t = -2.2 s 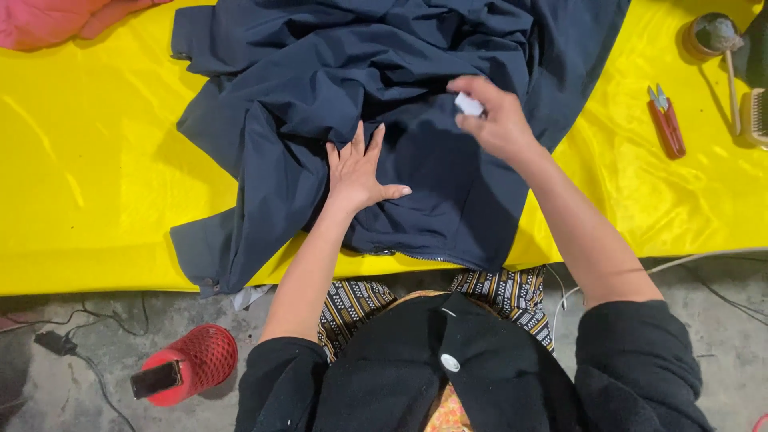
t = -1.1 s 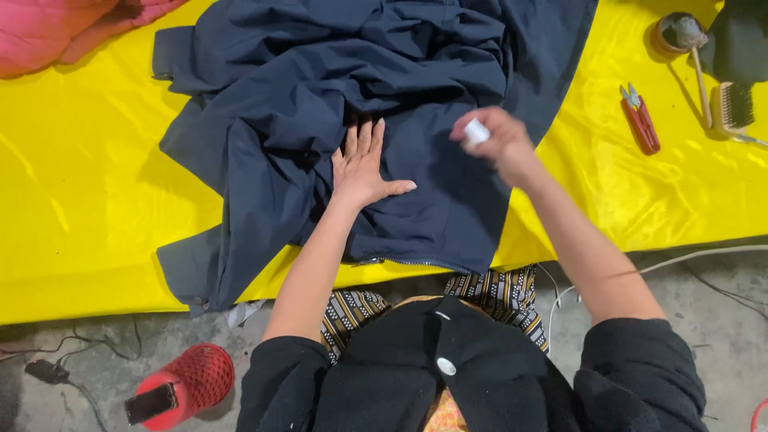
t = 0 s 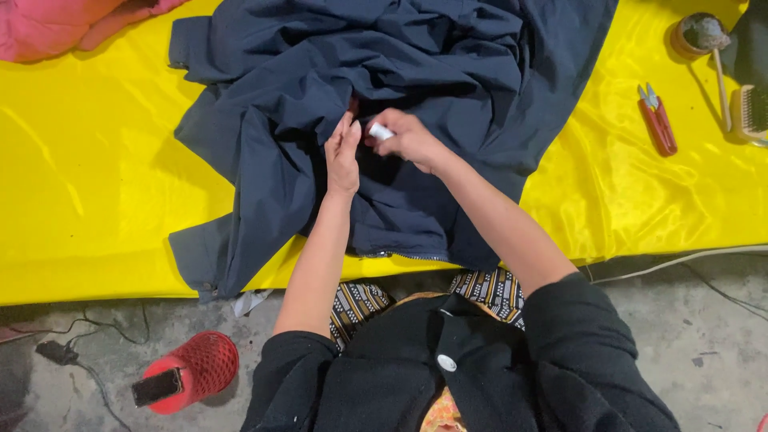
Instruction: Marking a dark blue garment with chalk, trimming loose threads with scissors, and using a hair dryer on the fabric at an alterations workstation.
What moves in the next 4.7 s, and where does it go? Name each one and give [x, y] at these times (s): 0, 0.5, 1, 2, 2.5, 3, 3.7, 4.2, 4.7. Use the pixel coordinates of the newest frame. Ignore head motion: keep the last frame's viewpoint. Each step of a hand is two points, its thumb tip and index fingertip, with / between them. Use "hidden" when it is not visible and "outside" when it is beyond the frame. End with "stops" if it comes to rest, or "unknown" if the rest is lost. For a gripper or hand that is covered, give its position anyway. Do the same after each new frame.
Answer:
small clear spray bottle with white cap: [384, 134] [473, 113] [429, 131] [443, 146] [458, 156] [447, 136] [594, 114] [718, 95] [718, 95]
left hand: [359, 126]/[351, 108] [419, 158]/[396, 115] [419, 164]/[386, 107] [402, 152]/[394, 121] [405, 178]/[375, 121] [405, 183]/[379, 124] [481, 229]/[493, 184] [397, 171]/[376, 121] [425, 227]/[415, 180]
right hand: [380, 145]/[374, 123] [451, 127]/[451, 100] [421, 135]/[410, 116] [432, 157]/[424, 134] [447, 172]/[433, 153] [441, 150]/[428, 130] [664, 77]/[682, 56] [466, 161]/[481, 116] [426, 157]/[426, 122]

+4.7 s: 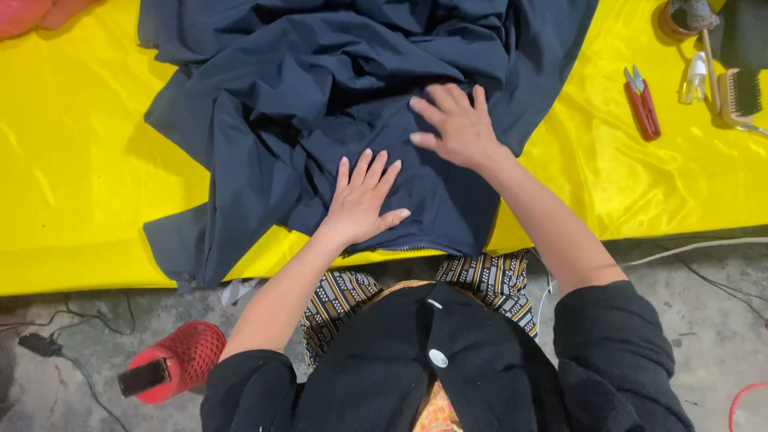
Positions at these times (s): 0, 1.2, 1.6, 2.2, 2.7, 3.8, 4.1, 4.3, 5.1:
small clear spray bottle with white cap: [695, 78] [695, 78] [695, 78] [695, 78] [695, 78] [667, 93] [563, 64] [459, 121] [377, 116]
left hand: [408, 212]/[398, 164] [464, 126]/[470, 93] [468, 129]/[459, 79] [440, 145]/[432, 94] [465, 207]/[467, 158] [489, 272]/[495, 230] [436, 260]/[433, 213] [435, 250]/[439, 215] [390, 176]/[370, 145]
right hand: [409, 140]/[408, 104] [493, 154]/[495, 141] [492, 136]/[504, 135] [451, 143]/[458, 104] [597, 76]/[599, 60] [653, 92]/[680, 96] [550, 90]/[561, 43] [459, 124]/[444, 92] [368, 128]/[366, 118]

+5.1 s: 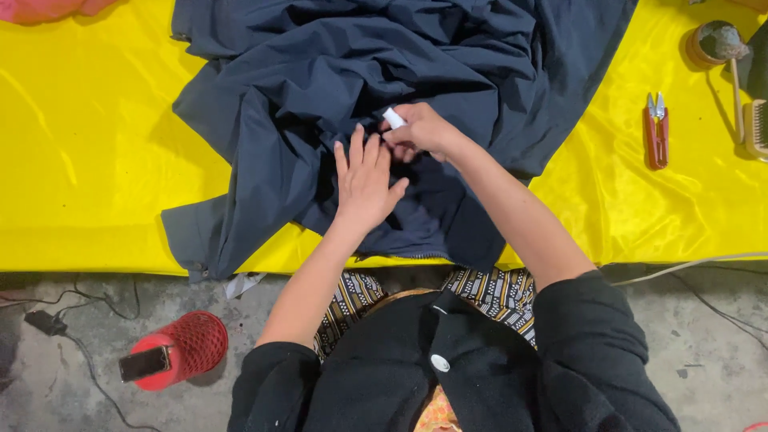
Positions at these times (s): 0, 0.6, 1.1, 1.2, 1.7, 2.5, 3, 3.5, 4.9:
small clear spray bottle with white cap: [398, 122] [430, 91] [401, 119] [392, 123] [392, 120] [403, 125] [431, 169] [511, 110] [508, 102]
left hand: [406, 183]/[388, 151] [406, 186]/[380, 140] [406, 191]/[374, 130] [403, 179]/[366, 122] [397, 180]/[360, 115] [405, 167]/[377, 104] [405, 172]/[378, 107] [478, 181]/[475, 127] [419, 156]/[394, 102]
right hand: [387, 133]/[386, 124] [417, 109]/[417, 96] [393, 131]/[388, 102] [387, 138]/[384, 119] [384, 131]/[384, 110] [400, 137]/[392, 114] [432, 182]/[415, 168] [493, 118]/[497, 103] [488, 107]/[494, 87]

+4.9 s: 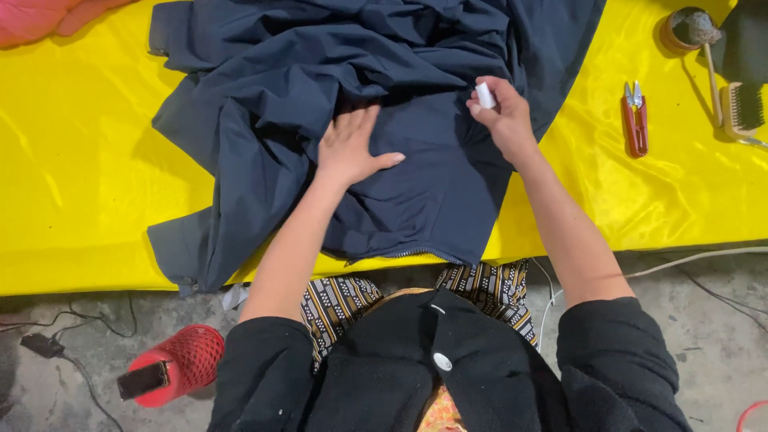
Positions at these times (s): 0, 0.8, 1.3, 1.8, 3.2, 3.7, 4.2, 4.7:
small clear spray bottle with white cap: [487, 100] [385, 110] [576, 72] [688, 90] stops
left hand: [405, 157]/[378, 106] [393, 174]/[354, 96] [394, 167]/[382, 116] [455, 223]/[453, 159] [336, 111]/[340, 106] [359, 237]/[346, 202] [328, 243]/[322, 238] [376, 182]/[387, 161]
right hand: [470, 105]/[475, 85] [379, 119]/[377, 99] [563, 86]/[562, 66] [486, 133]/[489, 105] [457, 260]/[450, 266] [374, 134]/[378, 101] [413, 91]/[416, 90] [399, 245]/[394, 199]

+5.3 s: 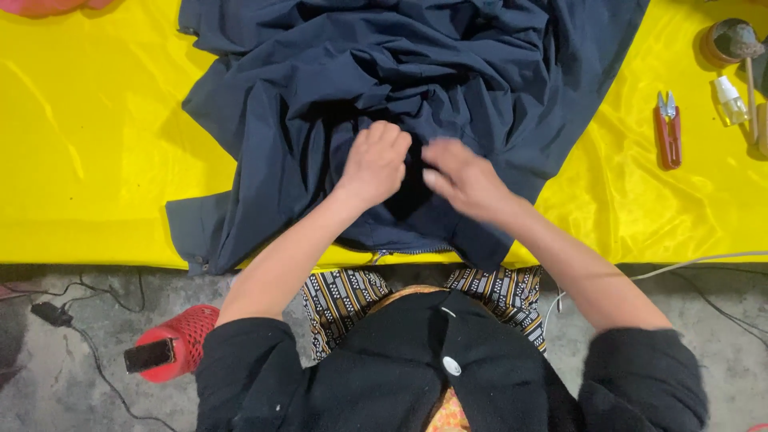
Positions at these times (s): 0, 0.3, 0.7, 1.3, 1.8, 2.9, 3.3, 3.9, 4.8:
dark blue jacket: [406, 102] [403, 103] [401, 102] [404, 104] [404, 104] [402, 110] [406, 114] [405, 117] [399, 122]
wooden stick with cloth-wrapped tip: [751, 90] [751, 90] [751, 90] [751, 90] [758, 67] [473, 199] [439, 221] [436, 148] [383, 152]
left hand: [393, 162]/[398, 142] [396, 192]/[367, 125] [391, 199]/[361, 129] [383, 172]/[361, 129] [388, 228]/[380, 189] [405, 261]/[405, 242] [395, 261]/[401, 250] [394, 261]/[400, 253] [377, 264]/[365, 253]
right hand: [422, 184]/[418, 160] [407, 158]/[419, 113] [384, 163]/[387, 125] [527, 181]/[515, 163] [761, 78]/outside [447, 203]/[420, 197] [416, 227]/[389, 225] [405, 155]/[388, 150] [360, 157]/[341, 155]

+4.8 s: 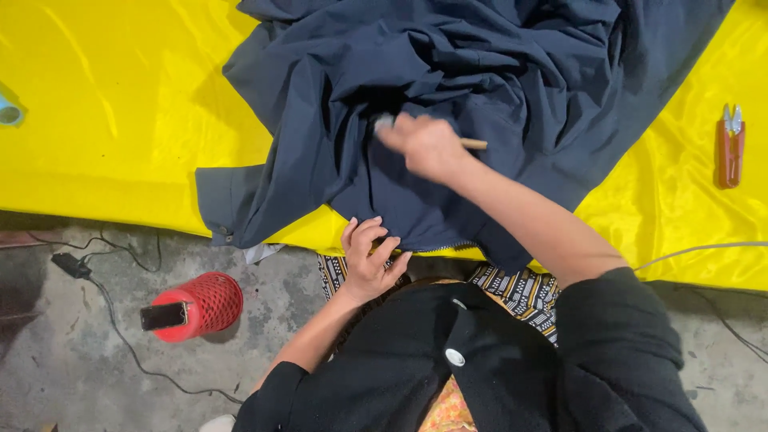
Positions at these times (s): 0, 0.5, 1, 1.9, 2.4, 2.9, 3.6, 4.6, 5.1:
wooden stick with cloth-wrapped tip: [432, 136] [458, 166] [457, 121] [471, 173] [495, 224] [500, 211] [538, 149] [442, 152] [457, 160]
left hand: [409, 251]/[397, 239] [410, 250]/[399, 238] [411, 251]/[399, 240] [412, 252]/[405, 238] [412, 250]/[400, 240] [411, 212]/[409, 178] [414, 166]/[400, 113] [370, 130]/[349, 94] [386, 142]/[366, 94]
right hand: [402, 139]/[382, 134] [429, 174]/[403, 171] [421, 119]/[401, 111] [432, 175]/[417, 173] [460, 236]/[427, 231] [456, 215]/[429, 209] [494, 135]/[475, 123] [408, 147]/[390, 140] [427, 153]/[411, 151]

